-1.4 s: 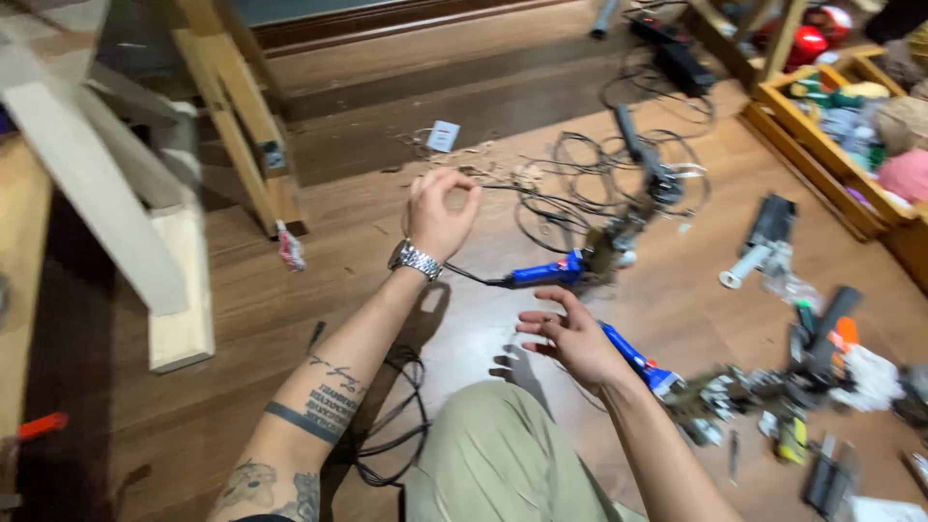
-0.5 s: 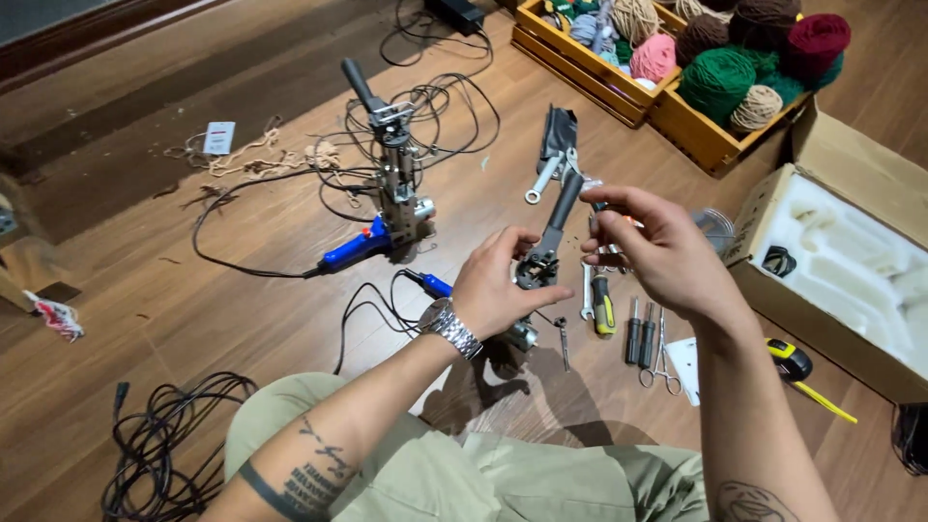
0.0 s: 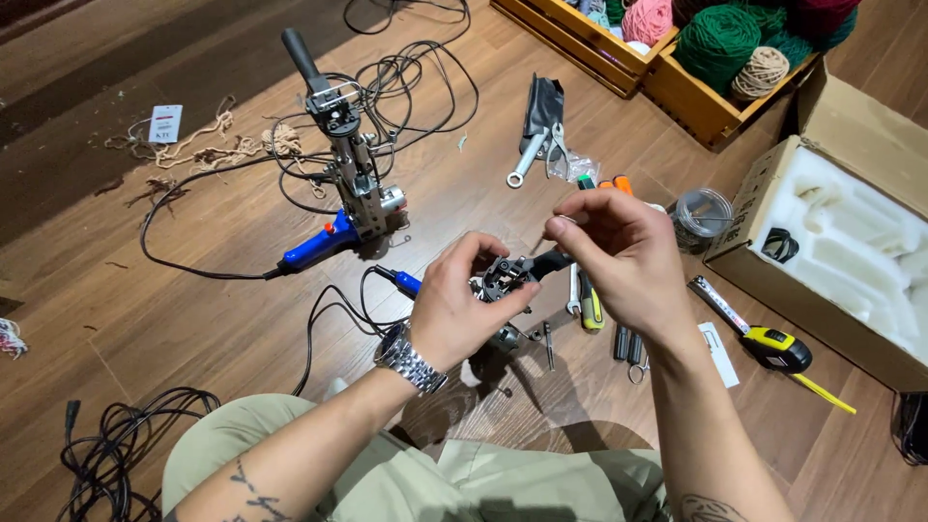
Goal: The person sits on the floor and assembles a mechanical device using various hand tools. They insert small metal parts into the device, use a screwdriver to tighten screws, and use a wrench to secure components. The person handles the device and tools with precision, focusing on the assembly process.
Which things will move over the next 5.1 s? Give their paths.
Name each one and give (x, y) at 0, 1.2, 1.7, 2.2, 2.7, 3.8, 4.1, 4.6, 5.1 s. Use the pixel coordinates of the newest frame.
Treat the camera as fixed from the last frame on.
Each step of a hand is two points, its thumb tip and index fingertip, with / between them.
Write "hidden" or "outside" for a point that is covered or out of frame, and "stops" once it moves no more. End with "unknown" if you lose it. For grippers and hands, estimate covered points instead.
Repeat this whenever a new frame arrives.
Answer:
black handle with round metal plate: (548, 262) (539, 267) (533, 269) (530, 271) (529, 273) (536, 273) (547, 279) (548, 273) (527, 273)
small L-shaped hex key: (541, 242) (505, 241) (516, 245) (528, 265) (526, 270) (526, 268) (529, 267) (528, 227) (513, 249)
left hand: (531, 286)/(506, 252) (529, 289)/(491, 263) (528, 289)/(493, 268) (527, 288)/(492, 267) (527, 294)/(491, 264) (536, 295)/(534, 268) (551, 298)/(549, 280) (549, 300)/(525, 246) (532, 293)/(505, 256)
right hand: (549, 225)/(554, 207) (516, 227)/(508, 220) (539, 263)/(522, 251) (547, 272)/(539, 276) (549, 288)/(555, 293) (530, 280)/(511, 264) (551, 279)/(528, 266) (545, 226)/(523, 212) (520, 255)/(500, 232)

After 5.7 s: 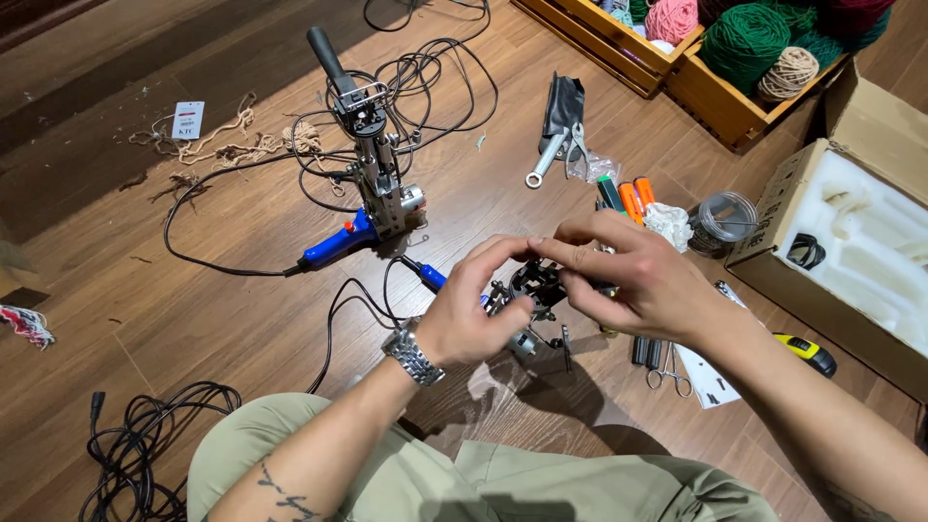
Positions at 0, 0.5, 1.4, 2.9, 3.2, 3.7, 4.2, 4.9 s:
left hand: (534, 302)/(542, 253) (527, 258)/(545, 246) (532, 265)/(534, 257) (536, 266)/(544, 250) (540, 258)/(539, 252) (539, 267)/(552, 255) (551, 264)/(558, 245) (539, 257)/(529, 262)
right hand: (562, 267)/(534, 246) (568, 267)/(534, 253) (545, 270)/(537, 262) (557, 271)/(533, 253) (540, 261)/(544, 257) (563, 266)/(547, 266) (548, 266)/(541, 255) (537, 270)/(538, 269)

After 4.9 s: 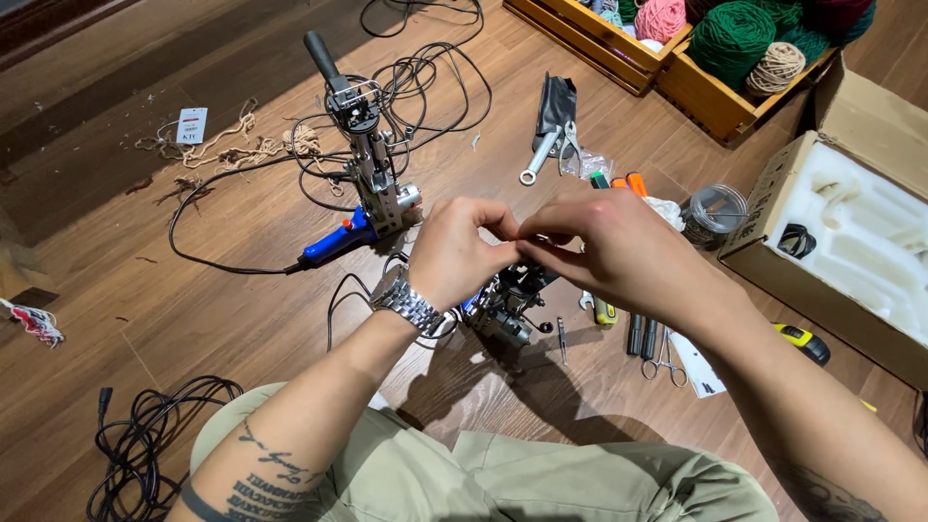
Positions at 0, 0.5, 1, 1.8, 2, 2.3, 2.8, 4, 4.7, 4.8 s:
small L-shaped hex key: hidden hidden hidden (519, 240) (521, 243) (546, 234) (745, 356) hidden (686, 379) (687, 380)
small black metal bracket: hidden hidden hidden (528, 270) (530, 265) (547, 254) (809, 307) (727, 371) stops
left hand: (526, 243)/(517, 248) (505, 266)/(525, 246) (522, 249)/(520, 229) (523, 229)/(515, 223) (527, 217)/(520, 210) (551, 209)/(555, 195) (740, 352)/(760, 330) (683, 383)/(704, 370) stops
right hand: (521, 252)/(523, 252) (541, 251)/(502, 239) (537, 235)/(515, 229) (570, 240)/(549, 219) (542, 278)/(523, 248) (547, 269)/(541, 241) (803, 328)/(811, 298) (726, 388)/(729, 370) (732, 363)/(735, 359) (725, 351)/(726, 351)

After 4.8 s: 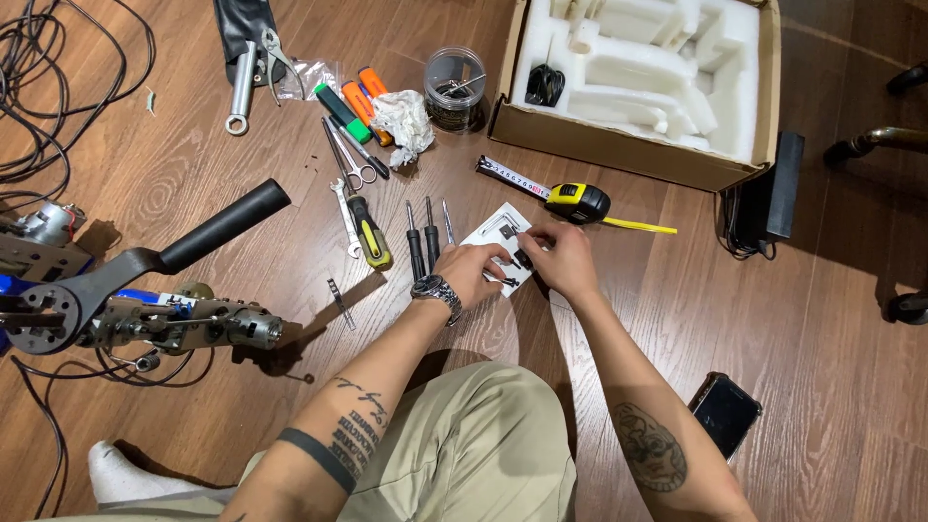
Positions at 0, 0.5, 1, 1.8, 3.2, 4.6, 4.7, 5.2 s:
left hand: (498, 285)/(507, 265) (502, 272)/(503, 268) (503, 272)/(506, 275) (492, 281)/(504, 269) (498, 278)/(507, 276) (497, 282)/(502, 282) (500, 284)/(501, 281) (487, 272)/(485, 266)
right hand: (518, 236)/(524, 234) (525, 237)/(525, 234) (525, 278)/(527, 273) (528, 287)/(532, 283) (525, 285)/(522, 273) (528, 285)/(521, 274) (528, 282)/(523, 273) (512, 266)/(512, 265)

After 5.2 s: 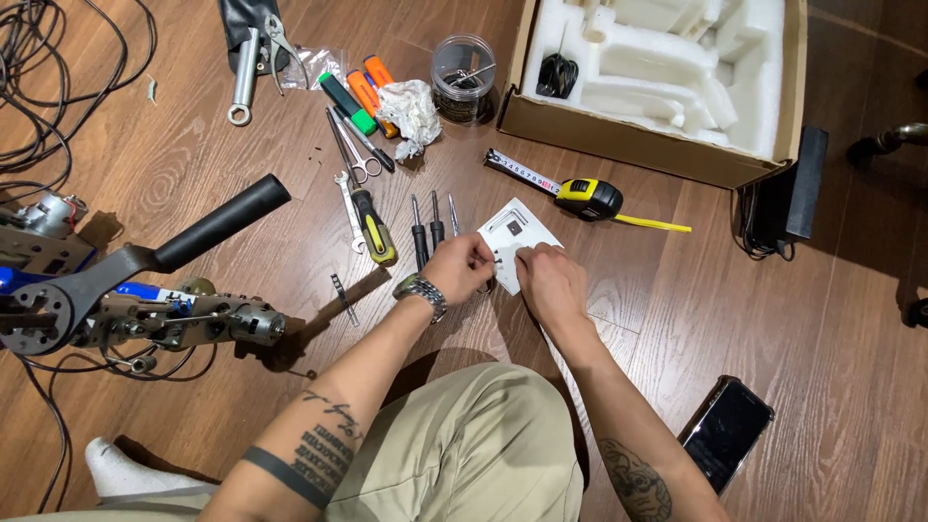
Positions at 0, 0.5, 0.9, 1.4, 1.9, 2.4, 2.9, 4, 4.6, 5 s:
left hand: (494, 269)/(491, 263) (486, 254)/(497, 242) (485, 256)/(498, 244) (491, 257)/(502, 243) (489, 246)/(505, 245) (495, 274)/(504, 253) (512, 283)/(517, 269) (500, 290)/(512, 271) (502, 294)/(518, 277) (489, 303)/(486, 272)
right hand: (519, 263)/(519, 262) (499, 245)/(499, 238) (497, 248)/(498, 241) (500, 249)/(501, 241) (541, 253)/(542, 254) (531, 279)/(528, 270) (536, 280)/(536, 273) (553, 249)/(552, 248) (531, 287)/(535, 281) (521, 293)/(524, 290)

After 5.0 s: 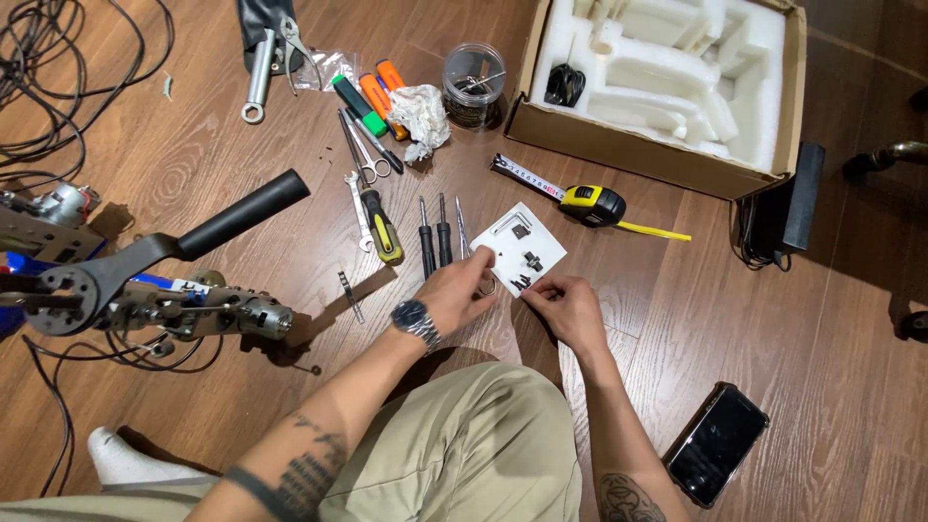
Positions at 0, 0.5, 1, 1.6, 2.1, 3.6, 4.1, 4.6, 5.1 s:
tufting gun with blue grip: (196, 310) (196, 310) (204, 320) (196, 309) (232, 296) (241, 288) (248, 289) (250, 291) (219, 300)
black handle with round metal plate: (177, 246) (177, 246) (171, 248) (112, 190) (624, 285) (579, 339) stops
small L-shaped hex key: hidden (465, 274) hidden hidden hidden (362, 319) stops
small silver open-end wrench: (360, 212) (360, 212) (360, 212) (360, 212) (360, 212) (360, 212) (360, 212) (348, 211) (325, 217)
left hand: (494, 303)/(491, 273) (384, 376)/(372, 365) (109, 347)/(47, 257) (95, 355)/(54, 248) (151, 347)/(119, 259) (152, 319)/(159, 268) (162, 307)/(179, 254) (156, 301)/(175, 251) (135, 373)/(89, 256)
right hand: (524, 295)/(527, 292) (475, 277)/(472, 253) (217, 282)/(229, 250) (98, 224)/(55, 182) (608, 257)/(620, 258) (375, 317)/(387, 315) (364, 244)/(372, 238) (363, 228)/(378, 224) (338, 249)/(354, 234)

